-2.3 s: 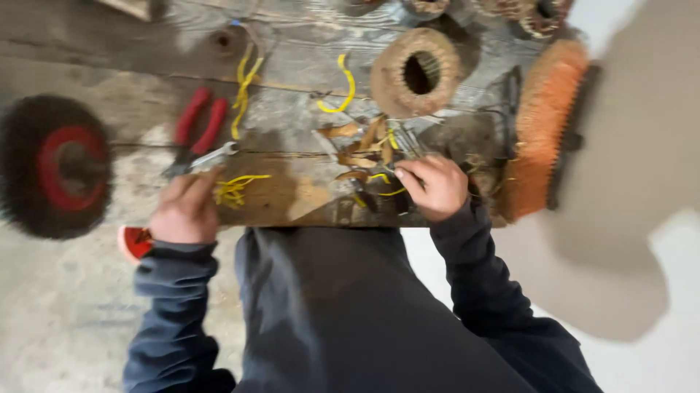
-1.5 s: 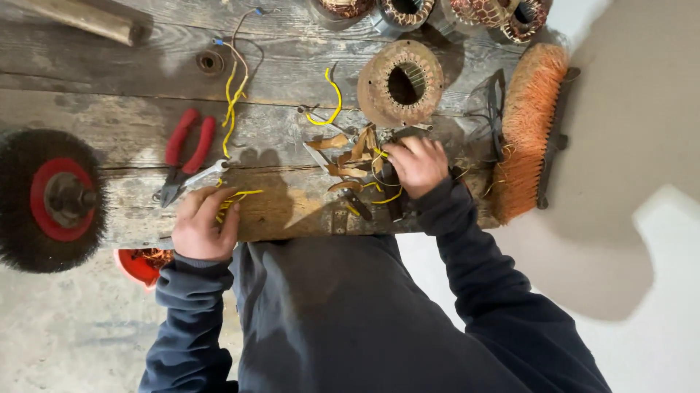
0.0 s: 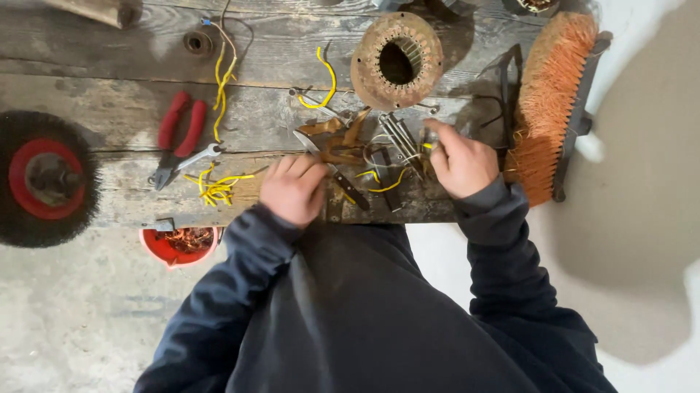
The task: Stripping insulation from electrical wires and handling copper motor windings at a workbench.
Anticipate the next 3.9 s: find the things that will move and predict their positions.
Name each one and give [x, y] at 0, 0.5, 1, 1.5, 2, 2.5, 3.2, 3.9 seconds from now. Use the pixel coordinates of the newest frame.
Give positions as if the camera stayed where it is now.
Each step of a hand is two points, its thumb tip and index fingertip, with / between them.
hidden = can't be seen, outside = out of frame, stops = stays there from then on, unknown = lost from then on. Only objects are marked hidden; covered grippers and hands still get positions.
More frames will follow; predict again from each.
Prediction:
bunch of brown paper insulation scraps: [338, 139] [353, 127] [364, 125] [361, 123] [334, 149] [292, 170] [279, 177] [186, 163]
thin yellow insulation strips: [383, 183] [383, 183] [383, 183] [383, 183] [383, 183] [383, 183] [362, 178] [235, 179]
left hand: [320, 182]/[325, 171] [345, 161]/[361, 134] [353, 157]/[372, 135] [357, 155]/[372, 137] [328, 163]/[326, 138] [277, 187]/[289, 161] [271, 170]/[276, 163] [186, 162]/[167, 150]
right hand: [439, 147]/[431, 122] [400, 187]/[400, 161] [410, 181]/[414, 172] [418, 153]/[423, 147] [394, 188]/[397, 169] [295, 196]/[288, 182] [369, 191]/[363, 171] [233, 187]/[228, 172]

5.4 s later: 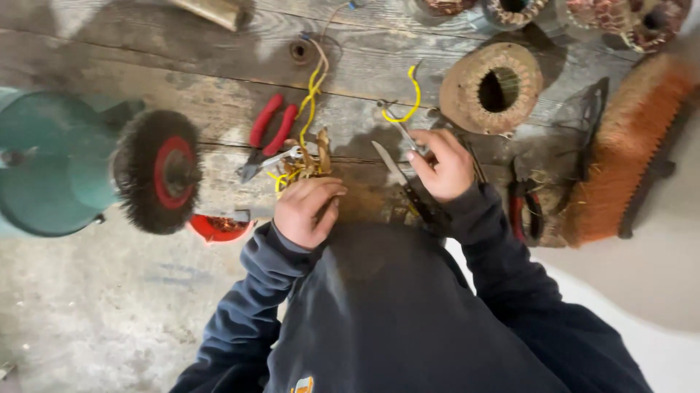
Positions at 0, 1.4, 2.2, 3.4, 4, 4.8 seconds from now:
curved yellow insulated wire: [417, 102] [405, 279] [325, 280] [374, 285] [370, 294] [361, 290]
left hand: [334, 203]/[340, 190] [383, 300]/[381, 287] [319, 300]/[313, 290] [338, 309]/[347, 290] [354, 325]/[328, 322] [336, 313]/[336, 295]
right hand: [411, 153]/[411, 134] [411, 296]/[399, 270] [360, 220]/[352, 177] [398, 274]/[393, 255] [400, 273]/[409, 258] [403, 308]/[399, 291]

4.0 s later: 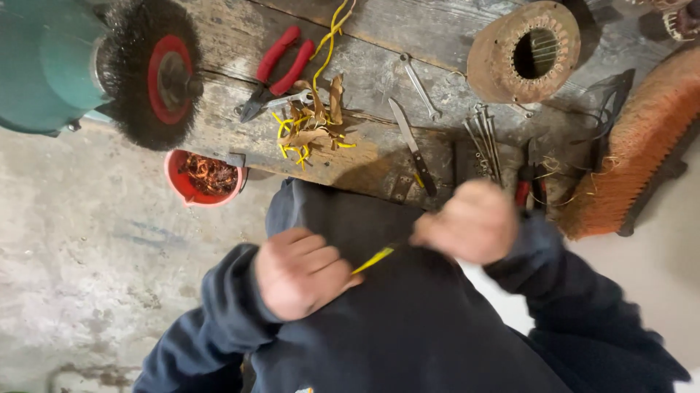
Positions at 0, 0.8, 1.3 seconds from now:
left hand: [361, 284]/[334, 278] [342, 271]/[345, 251] [346, 271]/[346, 255]
right hand: [414, 238]/[425, 223] [419, 269]/[419, 250] [389, 262]/[390, 247]

